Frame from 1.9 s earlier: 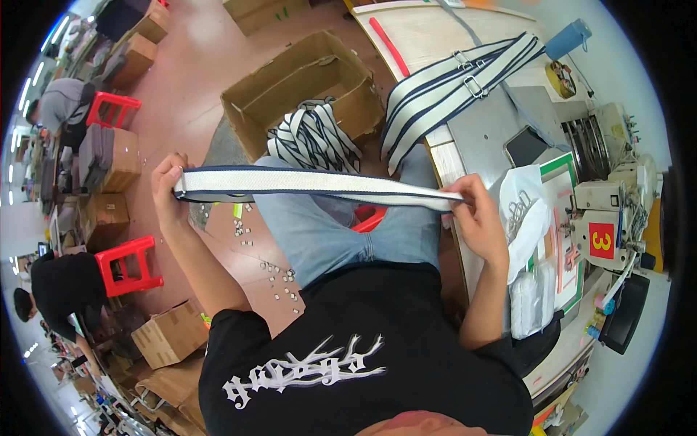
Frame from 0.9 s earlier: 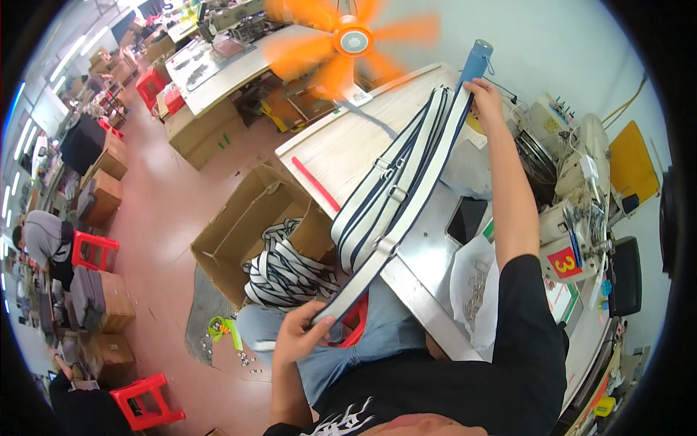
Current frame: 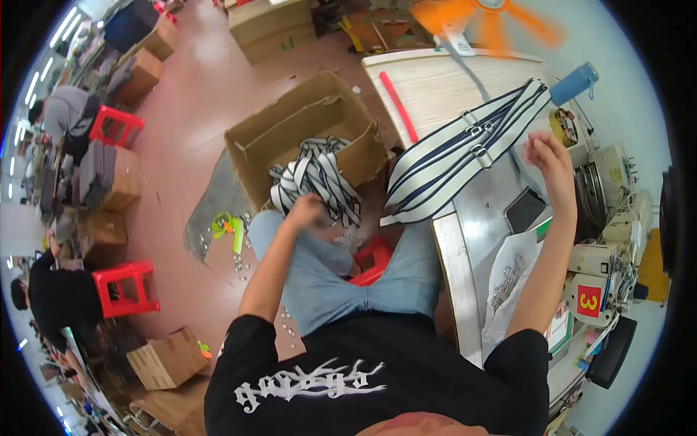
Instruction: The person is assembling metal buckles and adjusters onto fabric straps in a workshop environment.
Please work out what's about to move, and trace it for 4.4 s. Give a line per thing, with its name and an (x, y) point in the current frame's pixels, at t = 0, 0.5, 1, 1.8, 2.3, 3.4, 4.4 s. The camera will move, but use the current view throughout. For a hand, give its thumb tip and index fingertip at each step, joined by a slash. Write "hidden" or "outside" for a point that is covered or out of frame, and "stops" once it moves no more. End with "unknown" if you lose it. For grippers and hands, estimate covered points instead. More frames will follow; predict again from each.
white strap with navy edges: hidden (311, 181) (290, 199) (284, 211) (306, 224) (373, 281) (376, 301)
left hand: (320, 205)/(321, 201) (310, 186)/(312, 181) (283, 196)/(283, 193) (233, 136)/(232, 120) (262, 103)/(264, 100) (379, 277)/(401, 277) (282, 168)/(294, 162)
right hand: (538, 143)/(531, 139) (430, 284)/(424, 279) (401, 278)/(397, 276) (331, 267)/(320, 275) (327, 306)/(316, 295) (421, 278)/(422, 246) (422, 425)/(393, 409)

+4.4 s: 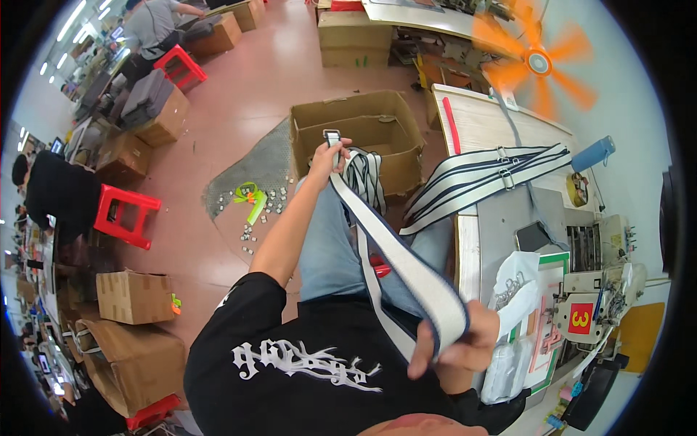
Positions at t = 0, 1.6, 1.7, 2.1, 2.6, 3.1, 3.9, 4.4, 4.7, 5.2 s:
white strap with navy edges: (401, 259) (413, 233) (400, 242) (434, 202) (429, 218) (433, 238) (415, 220) (423, 231) (415, 239) (421, 225)
metal strap ring: hidden hidden hidden hidden (522, 280) (524, 268) (439, 228) (441, 240) (424, 254) hidden
left hand: (339, 142)/(349, 143) (352, 84)/(362, 92) (366, 98)/(376, 108) (426, 198)/(422, 201) (430, 222)/(435, 215) (443, 245)/(442, 237) (429, 239)/(429, 227) (426, 241)/(426, 235) (418, 215)/(430, 220) (418, 225)/(428, 224)
right hand: (450, 356)/(422, 332) (464, 381)/(443, 378) (459, 335)/(441, 331) (425, 219)/(414, 241) (526, 290)/(529, 285) (521, 274)/(528, 268) (445, 241)/(449, 232) (465, 238)/(470, 229) (442, 241)/(450, 224) (432, 225)/(438, 214)

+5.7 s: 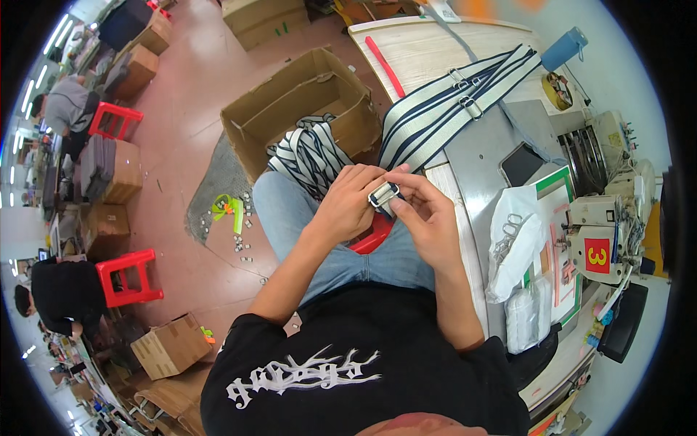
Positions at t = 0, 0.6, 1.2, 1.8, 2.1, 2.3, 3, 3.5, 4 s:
white strap with navy edges: (382, 201) (388, 200) (389, 203) (399, 208) (398, 206) (395, 210) (298, 183) (278, 224) (334, 217)
left hand: (372, 197)/(392, 179) (383, 210)/(386, 196) (380, 208)/(382, 193) (383, 215)/(386, 200) (381, 210)/(382, 199) (374, 202)/(370, 196) (260, 136)/(291, 131) (172, 160)/(183, 152) (345, 207)/(342, 194)
right hand: (394, 201)/(392, 183) (397, 205)/(401, 189) (396, 213)/(396, 205) (398, 207)/(406, 193) (391, 212)/(397, 191) (382, 221)/(388, 194) (357, 230)/(371, 208) (372, 277)/(378, 251) (360, 237)/(362, 194)

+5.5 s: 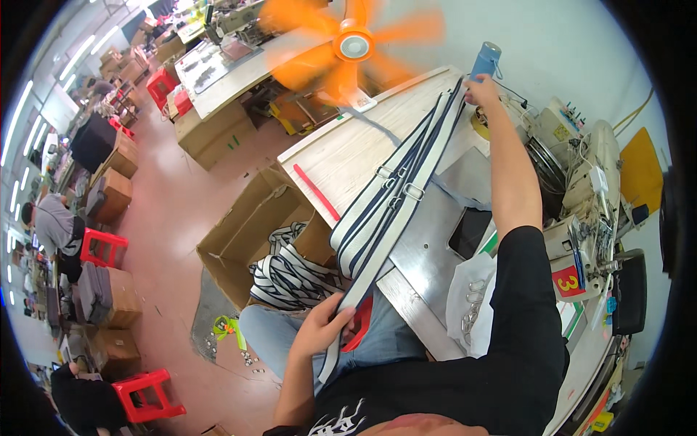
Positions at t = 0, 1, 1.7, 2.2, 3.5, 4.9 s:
white strap with navy edges: hidden hidden (273, 282) (315, 306) (335, 325) (167, 324)
left hand: (352, 314)/(352, 313) (312, 298)/(312, 294) (268, 283)/(270, 278) (303, 296)/(307, 289) (344, 332)/(359, 330) unknown
right hand: (461, 81)/(469, 79) (423, 309)/(418, 304) (352, 343)/(350, 340) (310, 316)/(314, 299) (348, 302)/(338, 283) (281, 344)/(281, 344)

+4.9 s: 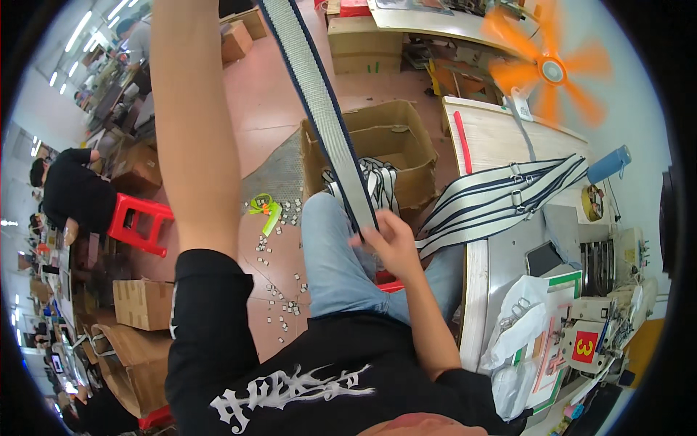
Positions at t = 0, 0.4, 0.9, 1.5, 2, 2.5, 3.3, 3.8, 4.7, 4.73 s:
white strap with navy edges: (325, 120) (397, 213) (413, 222) (386, 199) (377, 219) (395, 250) (424, 245) (423, 255) (429, 264) (429, 263)
metal strap ring: hidden hidden hidden hidden hidden hidden hidden (522, 300) (457, 271) (456, 270)
right hand: (364, 232)/(361, 233) (472, 350)/(457, 339) (424, 240)/(425, 219) (398, 258)/(398, 256) (446, 344)/(446, 325) (492, 401)/(479, 387) (448, 277)/(443, 271) (530, 304)/(531, 296) (459, 285)/(465, 279) (458, 285)/(464, 278)

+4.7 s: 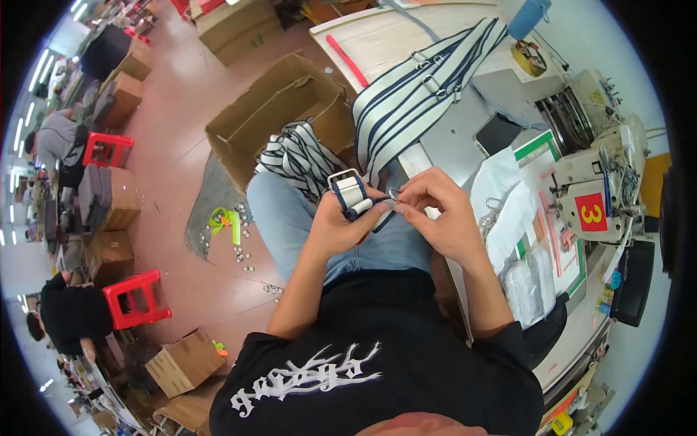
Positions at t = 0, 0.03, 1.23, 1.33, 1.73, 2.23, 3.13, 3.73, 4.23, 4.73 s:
white strap with navy edges: (359, 202) (358, 201) (351, 185) (350, 181) (352, 184) (355, 186) (360, 186) (363, 187) (332, 183) (291, 172)
metal strap ring: (393, 195) (392, 194) (364, 200) hidden hidden hidden hidden hidden hidden hidden
left hand: (385, 207)/(382, 198) (383, 204)/(380, 196) (345, 176)/(368, 163) (345, 179)/(364, 167) (345, 186)/(356, 166) (344, 190)/(351, 180) (355, 201)/(355, 182) (352, 199)/(357, 179) (326, 189)/(337, 163) (232, 147)/(259, 138)
right hand: (403, 209)/(406, 199) (402, 209)/(405, 198) (378, 180)/(372, 162) (364, 180)/(363, 156) (360, 174)/(357, 159) (366, 182)/(363, 175) (366, 185)/(367, 172) (361, 194)/(360, 176) (354, 201)/(356, 172) (346, 208)/(356, 187)

